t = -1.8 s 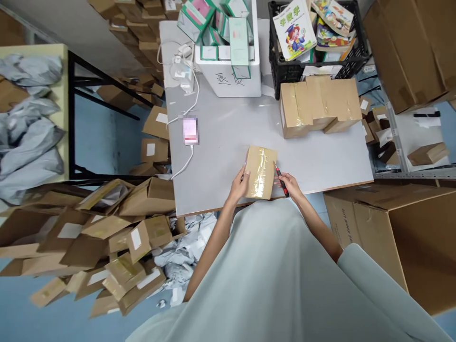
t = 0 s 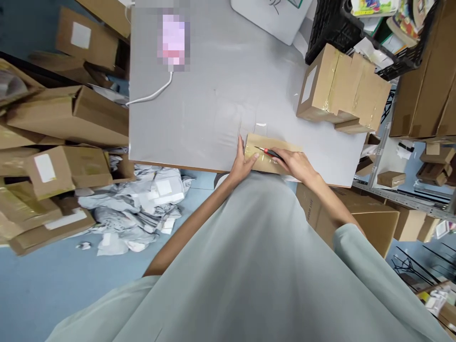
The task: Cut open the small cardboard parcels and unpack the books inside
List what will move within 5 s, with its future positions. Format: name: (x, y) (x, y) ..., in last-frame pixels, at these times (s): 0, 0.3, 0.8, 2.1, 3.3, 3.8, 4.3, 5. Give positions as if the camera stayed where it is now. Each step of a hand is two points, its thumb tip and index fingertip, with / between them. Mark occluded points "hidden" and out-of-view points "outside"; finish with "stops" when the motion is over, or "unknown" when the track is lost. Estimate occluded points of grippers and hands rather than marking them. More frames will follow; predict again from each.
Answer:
small taped cardboard box: (269, 155) (270, 153) (269, 153) (279, 157) (281, 158) (277, 148) stops
red and black utility knife: (271, 153) (261, 151) (260, 150) (307, 161) (334, 178) (302, 164) (277, 166) (264, 162)
left hand: (257, 155)/(239, 133) (260, 155)/(256, 135) (260, 155)/(258, 135) (268, 164)/(264, 140) (296, 175)/(312, 147) (267, 174)/(251, 125) (258, 140)/(254, 133) (258, 138)/(255, 132)
right hand: (274, 158)/(269, 150) (264, 156)/(261, 147) (266, 154)/(261, 147) (314, 164)/(305, 161) (333, 180)/(326, 178) (301, 167)/(296, 159) (277, 172)/(276, 158) (266, 168)/(264, 152)

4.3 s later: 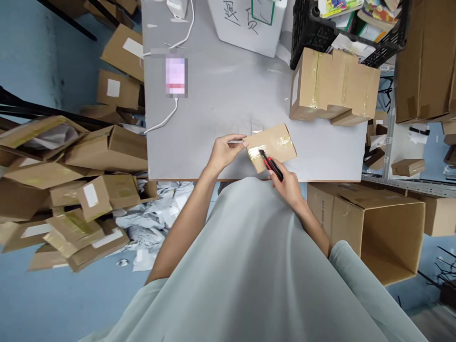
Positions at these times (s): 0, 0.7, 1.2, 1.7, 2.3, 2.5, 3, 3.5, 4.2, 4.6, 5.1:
red and black utility knife: (271, 165) (258, 163) (255, 161) (263, 176) (306, 166) (305, 159) (298, 149) (300, 152) (319, 174) (327, 169) (295, 159)
left hand: (250, 143)/(247, 138) (249, 142)/(247, 137) (248, 145)/(249, 140) (250, 148)/(251, 143) (285, 151)/(288, 143) (291, 152)/(293, 143) (289, 152)/(292, 142) (290, 153)/(292, 145) (297, 164)/(293, 146) (290, 167)/(297, 130) (250, 174)/(239, 140)
right hand: (271, 171)/(270, 158) (260, 168)/(258, 154) (258, 175)/(259, 155) (271, 190)/(262, 171) (307, 173)/(308, 157) (306, 166)/(307, 151) (299, 156)/(300, 142) (303, 160)/(302, 149) (319, 180)/(320, 168) (325, 175)/(328, 165) (297, 164)/(294, 158)

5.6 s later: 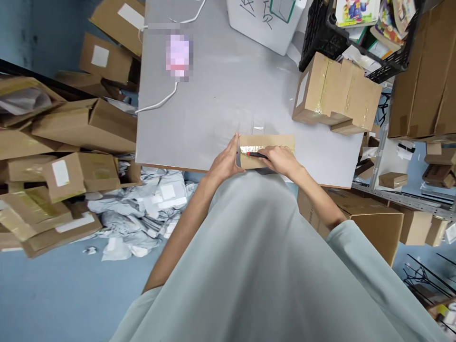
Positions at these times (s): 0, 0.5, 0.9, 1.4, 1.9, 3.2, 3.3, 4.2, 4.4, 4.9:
small taped cardboard box: (266, 151) (267, 153) (270, 153) (274, 154) (272, 150) (278, 143) (279, 143) (278, 143) (279, 143) (277, 139)
red and black utility knife: (256, 155) (259, 153) (311, 152) (330, 166) (327, 181) (271, 161) (270, 161) (282, 174) (300, 166) (308, 146)
left hand: (249, 171)/(238, 131) (250, 171)/(241, 134) (250, 170)/(245, 135) (263, 173)/(263, 134) (288, 164)/(301, 130) (260, 137)/(256, 135) (259, 138)/(256, 135) (258, 137)/(254, 135) (263, 138)/(262, 130) (291, 157)/(294, 137)
right hand: (262, 157)/(259, 156) (269, 153)/(263, 154) (316, 153)/(313, 152) (329, 169)/(326, 163) (319, 182)/(317, 177) (272, 166)/(268, 154) (271, 167)/(268, 155) (282, 181)/(279, 168) (296, 171)/(296, 158) (303, 152)/(306, 140)

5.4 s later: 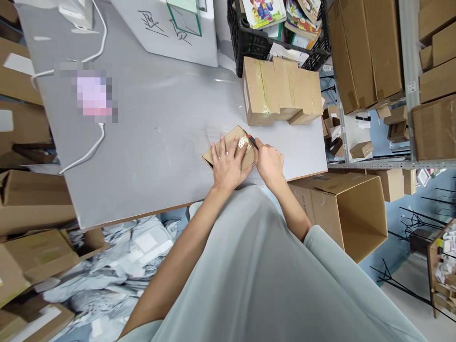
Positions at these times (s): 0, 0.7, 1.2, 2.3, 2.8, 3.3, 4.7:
small taped cardboard box: (231, 152) (237, 156) (240, 154) (224, 174) (208, 170) (224, 168) (225, 169)
red and black utility knife: (253, 142) (266, 154) (267, 154) (277, 172) stops
left hand: (253, 163)/(248, 143) (255, 168)/(252, 149) (255, 169)/(251, 150) (212, 193)/(205, 159) (197, 188)/(182, 167) unknown
right hand: (258, 149)/(257, 139) (268, 161)/(268, 151) (271, 164)/(269, 160) (257, 163)/(251, 166) (239, 169)/(234, 159) (252, 163)/(248, 151) (259, 160)/(252, 156)

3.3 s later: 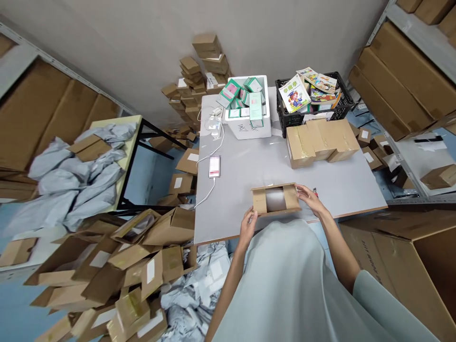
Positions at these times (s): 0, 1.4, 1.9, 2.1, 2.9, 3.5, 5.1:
translucent white wrapping sleeve: (275, 199) (275, 199) (277, 199) (277, 201) (276, 201) (274, 205) (236, 175)
right hand: (296, 196)/(292, 186) (302, 193)/(296, 190) (290, 195)/(284, 188) (290, 197)/(283, 190) (289, 199)/(284, 190) (285, 200)/(281, 201) (240, 172)/(243, 168)

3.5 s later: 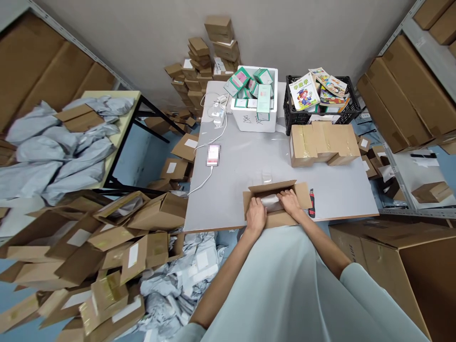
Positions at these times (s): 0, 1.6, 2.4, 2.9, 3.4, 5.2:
small taped cardboard box: (276, 203) (276, 203) (274, 206) (216, 208) (192, 209) (195, 207)
small colorful book: hidden (236, 166) (237, 174) (237, 174) (237, 174) (280, 194)
translucent white wrapping sleeve: (271, 201) (236, 166) (237, 174) (237, 174) (237, 174) (276, 194)
left hand: (264, 207)/(263, 200) (233, 179)/(230, 169) (253, 207)/(253, 207) (191, 226)/(195, 223) (181, 232)/(177, 231) (264, 203)/(263, 204)
right hand: (282, 198)/(278, 199) (240, 164)/(243, 160) unknown

